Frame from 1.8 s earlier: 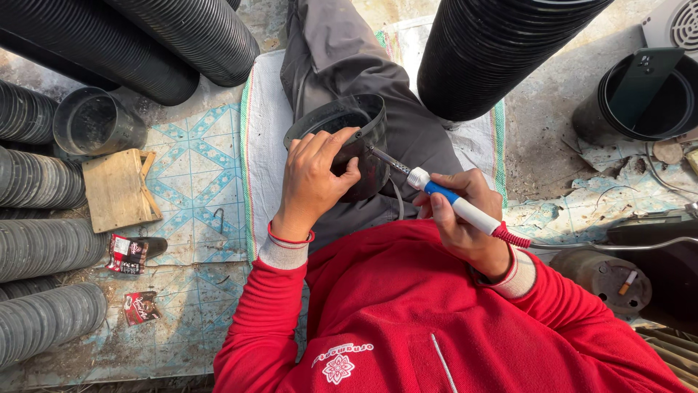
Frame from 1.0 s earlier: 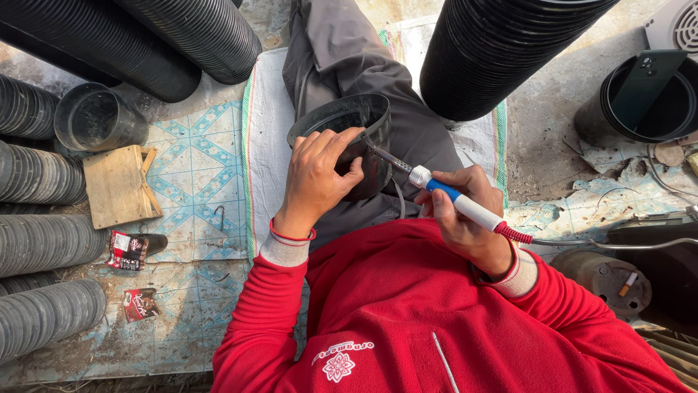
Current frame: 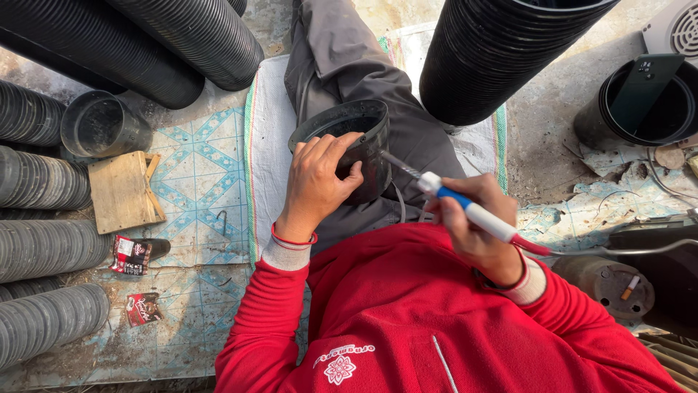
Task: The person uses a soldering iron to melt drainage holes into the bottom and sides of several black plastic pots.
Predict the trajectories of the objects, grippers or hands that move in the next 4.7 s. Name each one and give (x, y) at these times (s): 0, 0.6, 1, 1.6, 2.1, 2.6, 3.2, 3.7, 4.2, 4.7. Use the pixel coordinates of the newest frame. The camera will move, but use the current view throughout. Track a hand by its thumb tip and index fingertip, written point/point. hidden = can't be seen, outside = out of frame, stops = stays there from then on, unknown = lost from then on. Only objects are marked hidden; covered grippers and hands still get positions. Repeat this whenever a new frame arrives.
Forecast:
blue and white soldering iron: (454, 198) (482, 117) (471, 116) (459, 200) (441, 199) (436, 198) (436, 196) (434, 197) (474, 124) (459, 126)
worn black plastic pot: (339, 133) (393, 169) (398, 169) (342, 140) (340, 139) (340, 142) (342, 141) (343, 142) (395, 186) (397, 167)
black plastic pot: (366, 172) (400, 214) (402, 207) (364, 180) (363, 180) (363, 183) (364, 182) (365, 182) (401, 230) (402, 208)
left hand: (358, 162)/(359, 136) (347, 204)/(347, 170) (365, 207)/(352, 149) (353, 173)/(353, 140) (352, 173)/(351, 140) (353, 177)/(354, 145) (355, 178)/(358, 146) (356, 179)/(358, 147) (342, 215)/(340, 179) (387, 211)/(387, 172)
right hand: (448, 195)/(451, 183) (490, 120)/(483, 104) (475, 113)/(473, 105) (457, 196)/(456, 184) (436, 195)/(438, 184) (427, 193)/(433, 184) (425, 192)/(432, 184) (428, 195)/(433, 187) (490, 125)/(472, 117) (465, 126)/(463, 111)

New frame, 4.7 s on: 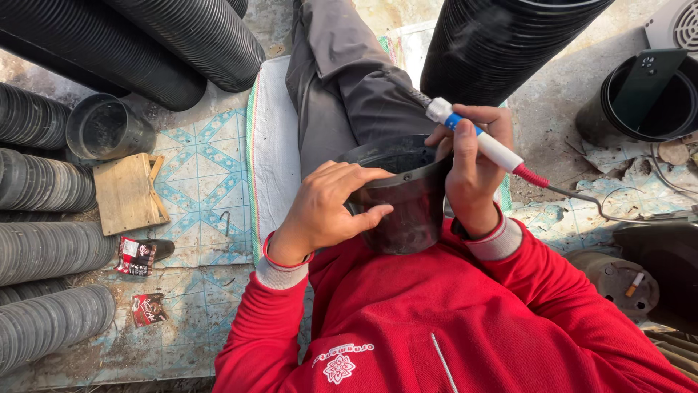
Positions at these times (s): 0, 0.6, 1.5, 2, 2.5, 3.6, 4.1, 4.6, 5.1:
blue and white soldering iron: (460, 124) (448, 195) (441, 190) (441, 189) (440, 189) (488, 137) (511, 143) (622, 167) (620, 168)
worn black plastic pot: (398, 166) (345, 138) (345, 140) (345, 142) (346, 143) (334, 151) (317, 146) (284, 182) (209, 162)
black plastic pot: (404, 207) (365, 178) (364, 180) (365, 181) (365, 181) (410, 157) (437, 165) (510, 172) (507, 156)
left hand: (388, 210)/(388, 171) (352, 171)/(350, 137) (354, 175)/(352, 143) (354, 178)/(354, 147) (355, 179)/(354, 148) (356, 218)/(324, 211) (273, 186)/(281, 178) (219, 182)/(243, 152) (252, 180)/(244, 174)
right hand: (467, 124)/(464, 110) (446, 189)/(446, 182) (437, 185)/(437, 178) (434, 183)/(435, 179) (430, 182)/(432, 177) (438, 214)/(499, 118) (471, 217)/(524, 119) (550, 256)/(641, 153) (525, 238)/(648, 154)

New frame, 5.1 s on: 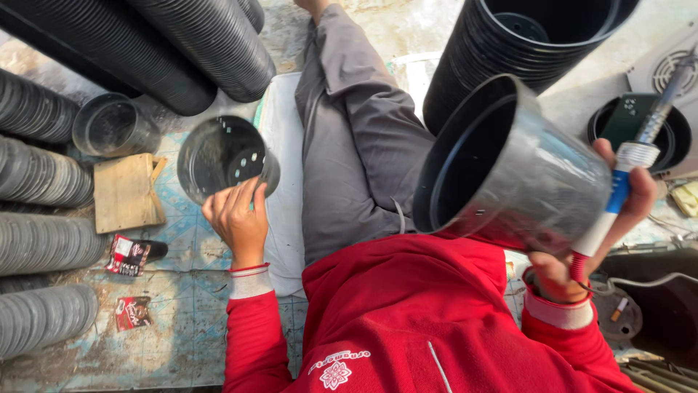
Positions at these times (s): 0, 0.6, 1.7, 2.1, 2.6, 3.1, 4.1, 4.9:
blue and white soldering iron: (617, 191) hidden (533, 247) (506, 253) (499, 251) (499, 253) (503, 160) (498, 130)
worn black plastic pot: (227, 162) (256, 189) (260, 202) stops
black plastic pot: (513, 175) (632, 191) (389, 146) (366, 138) (363, 136) (355, 134) (406, 252) (424, 237)
left hand: (265, 183)/(257, 177) (281, 204)/(274, 196) (368, 177)/(355, 165) (362, 191)/(348, 183) (370, 199)/(359, 191) (368, 205)/(364, 200) (326, 201)/(329, 224) (336, 237)/(355, 212)
right hand: (528, 251)/(643, 181) (543, 230)/(657, 154) (519, 282)/(523, 231) (517, 266)/(502, 240) (504, 259)/(487, 237) (503, 260)/(486, 242) (517, 178)/(503, 153) (516, 133)/(501, 116)

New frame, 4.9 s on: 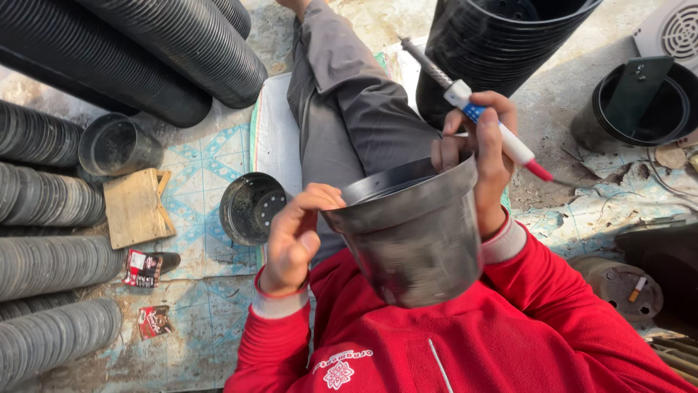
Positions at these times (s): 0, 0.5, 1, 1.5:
blue and white soldering iron: (476, 112) (431, 119) (438, 115) (440, 119)
black plastic pot: (409, 231) (428, 232) (422, 231) (418, 235)
left hand: (319, 240)/(337, 213) (377, 259)/(370, 224) (361, 244)/(357, 238) (360, 218)/(350, 234)
right hand: (494, 114)/(477, 98) (455, 109)/(426, 101) (459, 108)/(435, 96) (461, 113)/(439, 102)

